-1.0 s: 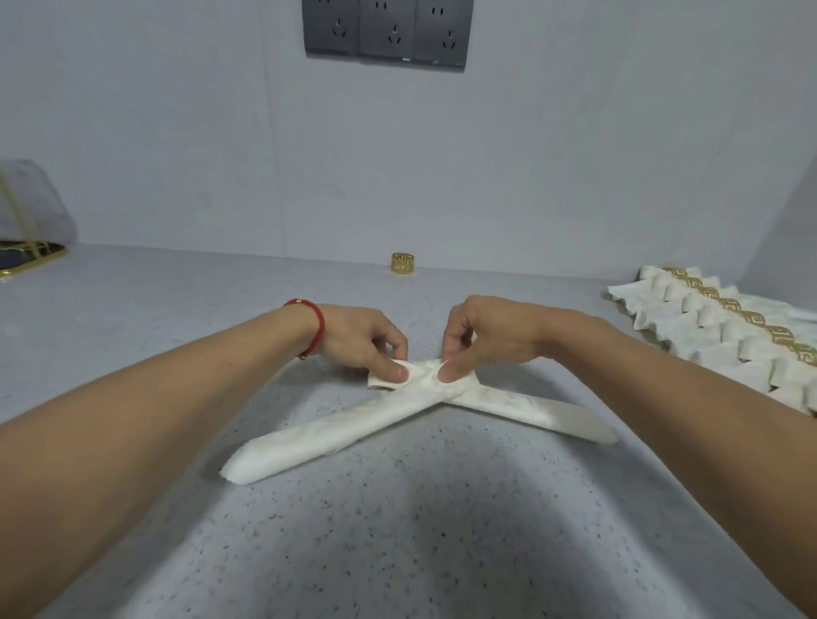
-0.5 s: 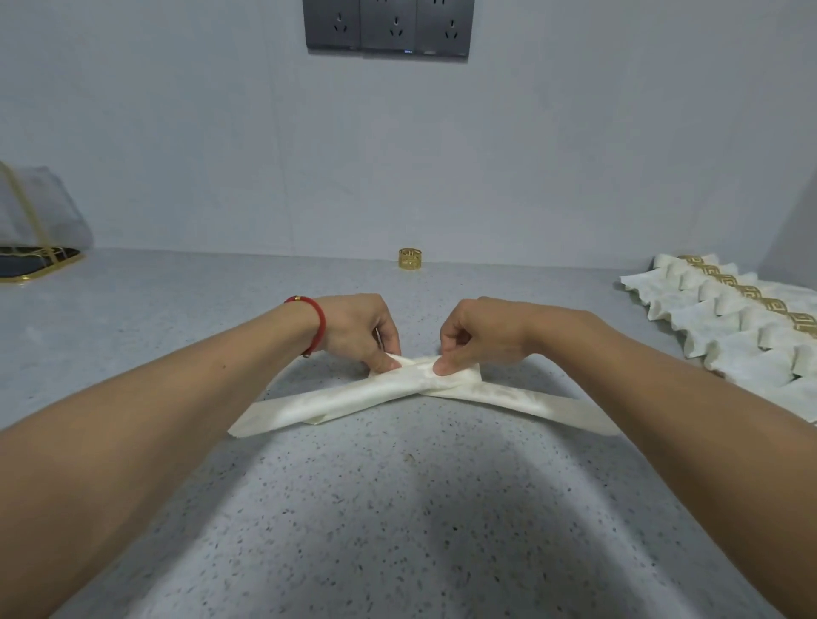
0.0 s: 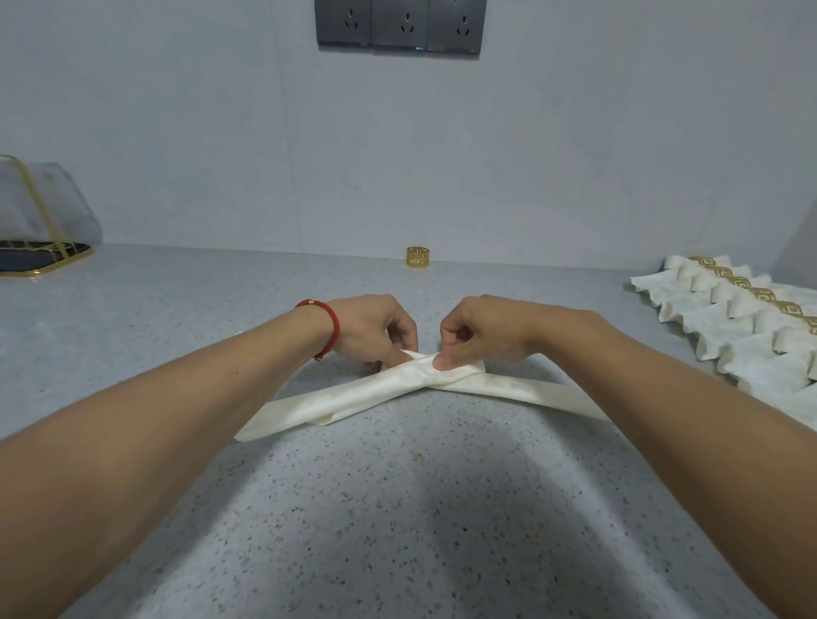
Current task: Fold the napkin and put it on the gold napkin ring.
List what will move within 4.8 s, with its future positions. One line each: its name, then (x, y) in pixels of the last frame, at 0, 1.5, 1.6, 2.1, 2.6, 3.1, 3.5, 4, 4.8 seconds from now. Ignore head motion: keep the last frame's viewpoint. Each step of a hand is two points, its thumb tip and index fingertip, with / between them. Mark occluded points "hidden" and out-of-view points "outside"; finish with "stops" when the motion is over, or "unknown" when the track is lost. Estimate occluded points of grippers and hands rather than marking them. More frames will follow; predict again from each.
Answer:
white cloth napkin: (421, 373) (411, 303) (409, 298) (409, 294) (396, 294) (417, 292) (419, 287) (441, 301) (458, 291)
gold patterned napkin ring: (417, 257) (417, 257) (417, 257) (436, 244) (551, 311) (534, 309) (520, 312) (503, 323) (488, 288)
left hand: (415, 365)/(412, 363) (401, 303)/(393, 303) (400, 296)/(394, 298) (388, 301)/(395, 291) (361, 323)/(380, 302) (394, 306)/(396, 304) (401, 299)/(402, 295) (427, 308)/(425, 306) (442, 308)/(438, 300)
right hand: (431, 362)/(456, 360) (425, 274)/(413, 281) (436, 270)/(428, 266) (436, 250)/(438, 255) (542, 312)/(562, 310) (529, 316)/(543, 290) (515, 334)/(513, 301) (495, 335)/(499, 309) (503, 282)/(496, 292)

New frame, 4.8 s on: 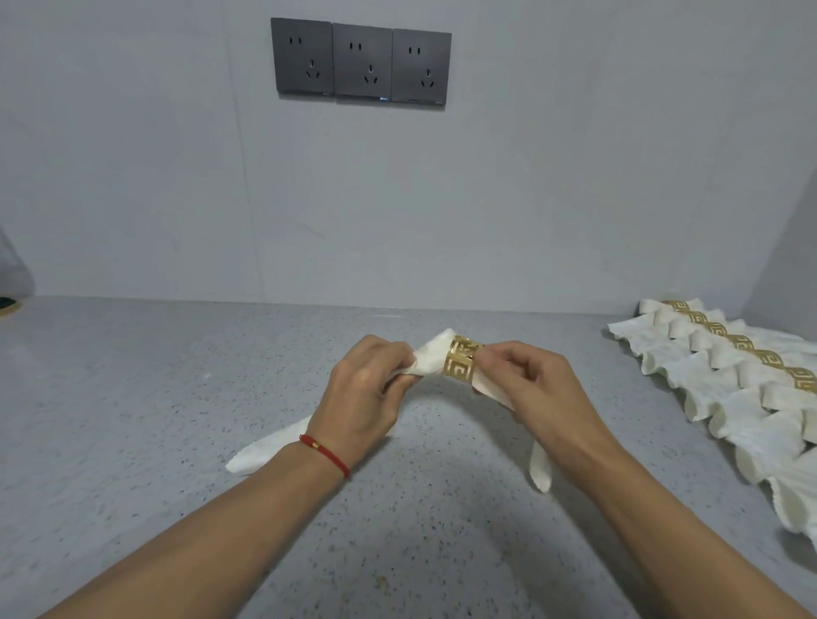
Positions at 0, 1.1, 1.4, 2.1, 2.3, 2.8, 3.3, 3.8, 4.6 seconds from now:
white cloth napkin: (429, 359) (444, 378) (442, 373) (445, 378) (473, 379) (481, 371) (461, 365) (488, 359) outside
gold patterned napkin ring: (461, 359) (479, 382) (475, 374) (466, 380) (456, 380) (460, 367) (478, 366) (475, 360) outside
left hand: (412, 375)/(407, 367) (424, 381)/(420, 383) (426, 383)/(422, 373) (483, 386)/(482, 351) (468, 371)/(470, 365) (469, 378)/(465, 342) (452, 370)/(454, 341) (471, 359)/(454, 330) outside/(762, 451)
right hand: (477, 350)/(470, 361) (470, 380)/(468, 386) (484, 376)/(483, 399) (467, 381)/(463, 384) (471, 375)/(471, 379) (506, 361)/(495, 356) (515, 346)/(503, 360) (516, 336)/(503, 344) outside

